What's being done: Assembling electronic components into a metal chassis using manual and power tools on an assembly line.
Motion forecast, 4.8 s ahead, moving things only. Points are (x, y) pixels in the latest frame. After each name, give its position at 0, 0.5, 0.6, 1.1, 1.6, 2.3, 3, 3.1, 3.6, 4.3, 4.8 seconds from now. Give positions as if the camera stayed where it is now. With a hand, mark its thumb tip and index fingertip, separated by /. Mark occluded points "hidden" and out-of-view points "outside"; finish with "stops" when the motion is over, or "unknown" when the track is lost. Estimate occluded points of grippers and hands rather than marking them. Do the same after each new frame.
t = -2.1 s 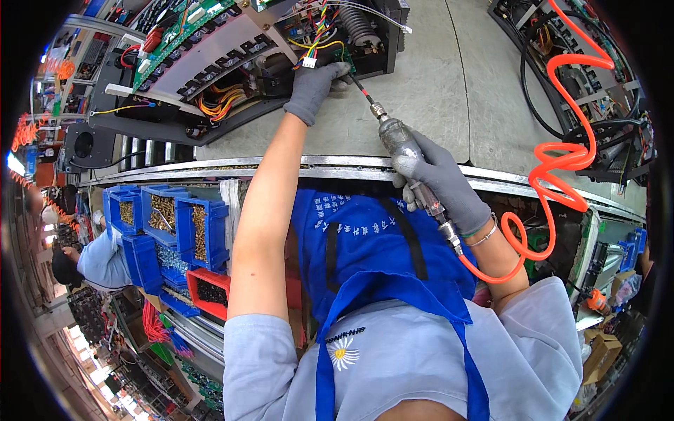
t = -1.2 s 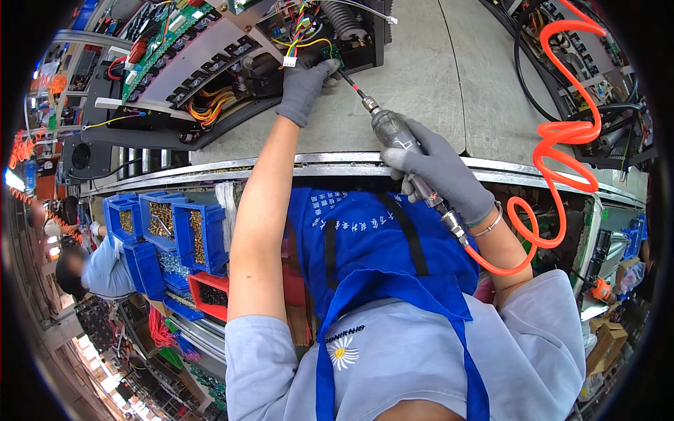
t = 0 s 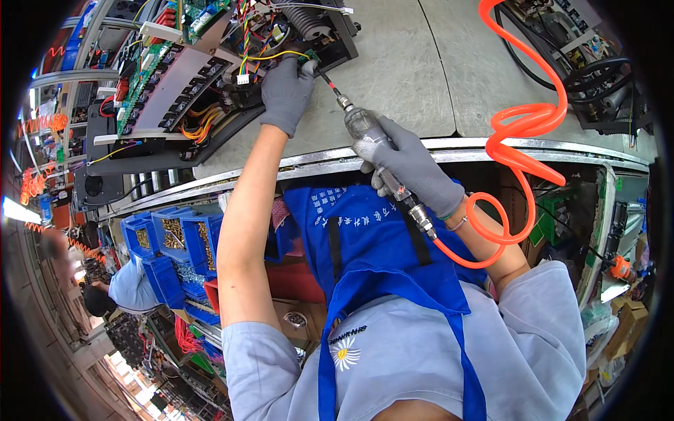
pneumatic screwdriver with orange coiled hose: (377, 145) (360, 152) (355, 151) (352, 152) (352, 150) (360, 146) (519, 63) (520, 64) (503, 75) stops
open black chassis with green circuit boards: (205, 74) (205, 74) (205, 74) (205, 74) (205, 74) (205, 74) (205, 74) (211, 64) (220, 58) (230, 57) (230, 57)
left hand: (315, 63)/(299, 59) (311, 64)/(301, 55) (311, 65)/(302, 55) (311, 60)/(304, 47) (310, 60)/(301, 50) (315, 61)/(303, 56) (194, 148)/(199, 149) (177, 154)/(180, 155) (189, 155)/(190, 152) (175, 302)/(179, 296) (327, 368)/(336, 361)
right hand: (357, 147)/(360, 132) (345, 156)/(350, 137) (342, 156)/(347, 139) (340, 152)/(345, 135) (339, 151)/(342, 133) (347, 146)/(352, 129) (549, 86)/(544, 76) (550, 98)/(543, 78) outside (399, 36)/outside (282, 340)/(291, 332)

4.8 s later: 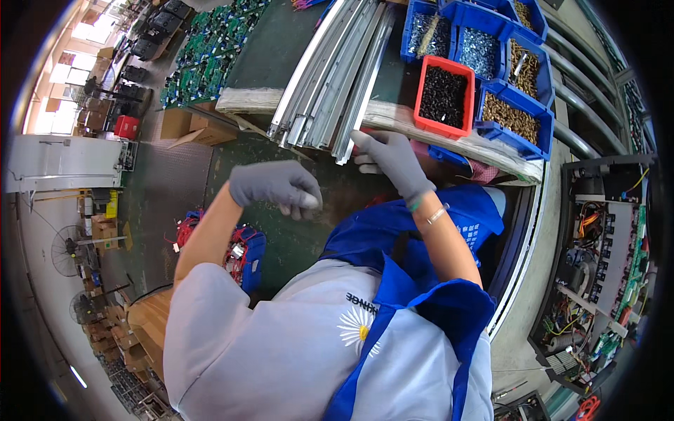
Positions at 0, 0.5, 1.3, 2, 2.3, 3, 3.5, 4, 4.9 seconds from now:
long silver metal rail: (369, 79) (369, 86) (442, 178) (539, 286) (613, 294) (645, 281) hidden (635, 302) (636, 286)
long silver metal rail: (363, 79) (365, 87) (425, 173) (530, 276) (534, 268) stops
left hand: (315, 205)/(316, 208) (344, 232)/(342, 237) (439, 165)/(490, 153) (528, 285)/(536, 293) (587, 322)/(592, 337) (638, 201)/(636, 178) unknown
right hand: (358, 141)/(357, 147) (355, 138)/(362, 148) (454, 260)/(460, 241) (513, 342)/(527, 337) (537, 371)/(555, 367) (598, 368)/(611, 361) (611, 364)/(618, 355) unknown

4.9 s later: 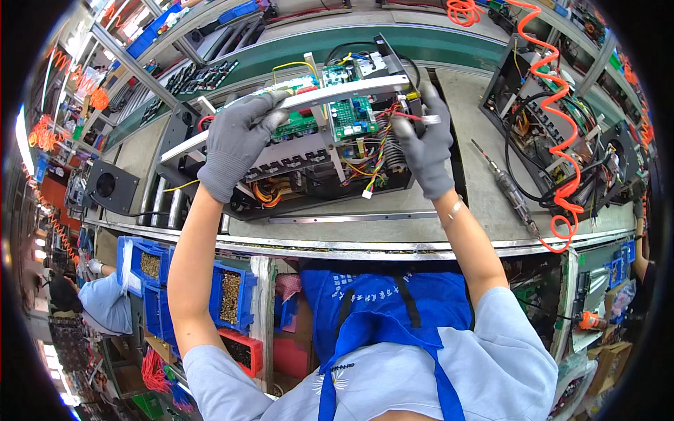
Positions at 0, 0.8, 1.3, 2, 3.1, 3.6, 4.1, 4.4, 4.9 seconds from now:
long silver metal rail: (286, 103) (259, 106) stops
left hand: (286, 117)/(284, 95) (269, 151)/(261, 119) (197, 279)/(195, 268) (199, 265)/(198, 263) (199, 205)/(227, 216) (221, 247)/(238, 242) (229, 253)/(249, 246) (228, 244)/(240, 236) (242, 157)/(264, 158)
right hand: (401, 121)/(426, 95) (445, 169)/(471, 134) (374, 213)/(359, 173) (397, 205)/(393, 171) (217, 200)/(218, 194) (196, 161)/(199, 151) (193, 158)/(200, 147) (193, 151)/(191, 121) (263, 188)/(266, 169)

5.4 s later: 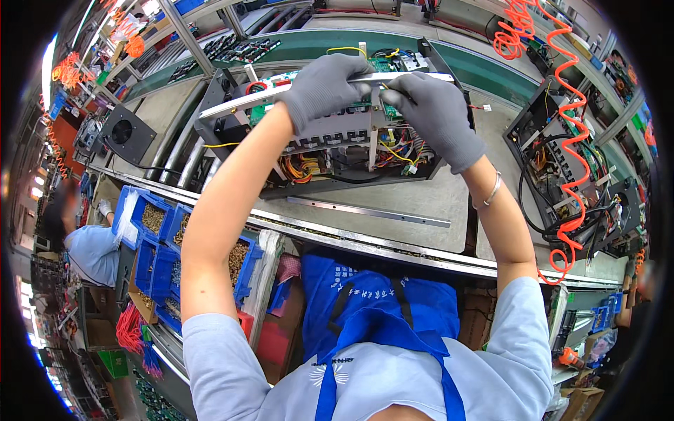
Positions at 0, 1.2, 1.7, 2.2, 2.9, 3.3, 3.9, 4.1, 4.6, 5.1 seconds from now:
pneumatic screwdriver with orange coiled hose: (517, 218) (517, 218) (531, 210) (491, 192) (413, 189) (419, 203) (437, 196) (380, 195) (345, 178) (360, 142)
left hand: (369, 81)/(370, 65) (354, 85)/(353, 59) (478, 230)/(485, 188) (474, 224)/(446, 159) (231, 329)/(230, 320) (219, 322)/(219, 318) (190, 267)/(196, 263) (204, 201)/(222, 193) (214, 178)/(235, 180) (209, 151)/(216, 144)
right hand: (386, 95)/(400, 92) (521, 261)/(521, 256) (580, 241)/(559, 244) (498, 228)/(516, 178) (383, 205)/(377, 187) (386, 212)/(385, 191) (411, 236)/(403, 140) (373, 235)/(331, 130) (315, 218)/(280, 119) (351, 136)/(314, 60)

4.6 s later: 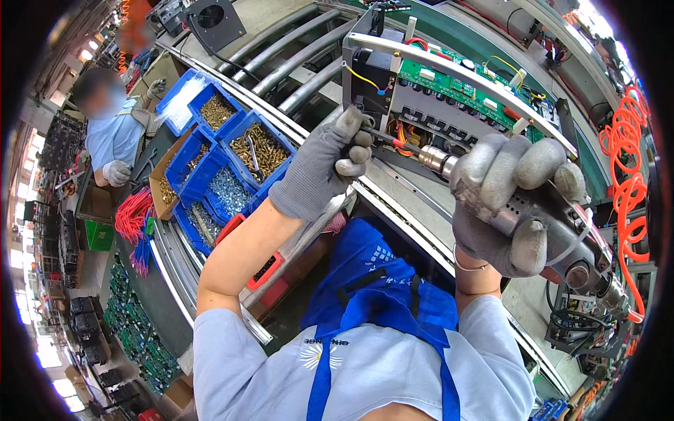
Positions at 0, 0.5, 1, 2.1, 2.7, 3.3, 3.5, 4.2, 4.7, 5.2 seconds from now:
pneumatic screwdriver with orange coiled hose: (527, 210) (530, 177) (519, 104) (476, 7) outside (511, 15) (527, 50) (545, 134) (570, 197) (575, 178)
left hand: (345, 109)/(363, 123) (350, 77)/(349, 73) (380, 67)/(371, 73) (367, 41)/(350, 46) (372, 46)/(354, 45) (332, 32)/(351, 37) (327, 39)/(357, 46) (355, 133)/(366, 132) (388, 34)/(366, 32) (386, 44)/(372, 45)
right hand: (528, 247)/(581, 171) (570, 196)/(593, 131) (520, 102)/(542, 38) outside outside unknown

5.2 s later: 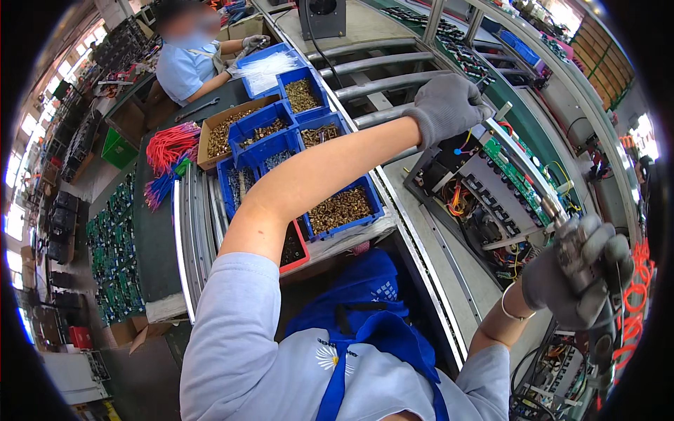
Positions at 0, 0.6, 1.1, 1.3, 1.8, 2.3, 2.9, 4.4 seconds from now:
pneumatic screwdriver with orange coiled hose: (584, 274) (583, 205) (573, 185) (560, 173) (569, 140) (548, 105) (521, 65) (509, 45)
left hand: (486, 115)/(473, 110) (461, 111)/(457, 106) (459, 111)/(446, 105) (465, 111)/(449, 105) (467, 109)/(454, 102) (464, 110)/(448, 97) (442, 108)/(456, 92) (468, 114)/(460, 104)
right hand: (599, 294)/(602, 264) (579, 175)/(585, 141) (556, 146)/(573, 119) (510, 114)/(517, 99) (539, 101)/(563, 82) (544, 75)/(551, 62) (531, 26)/(531, 38) (514, 1)/(508, 13)

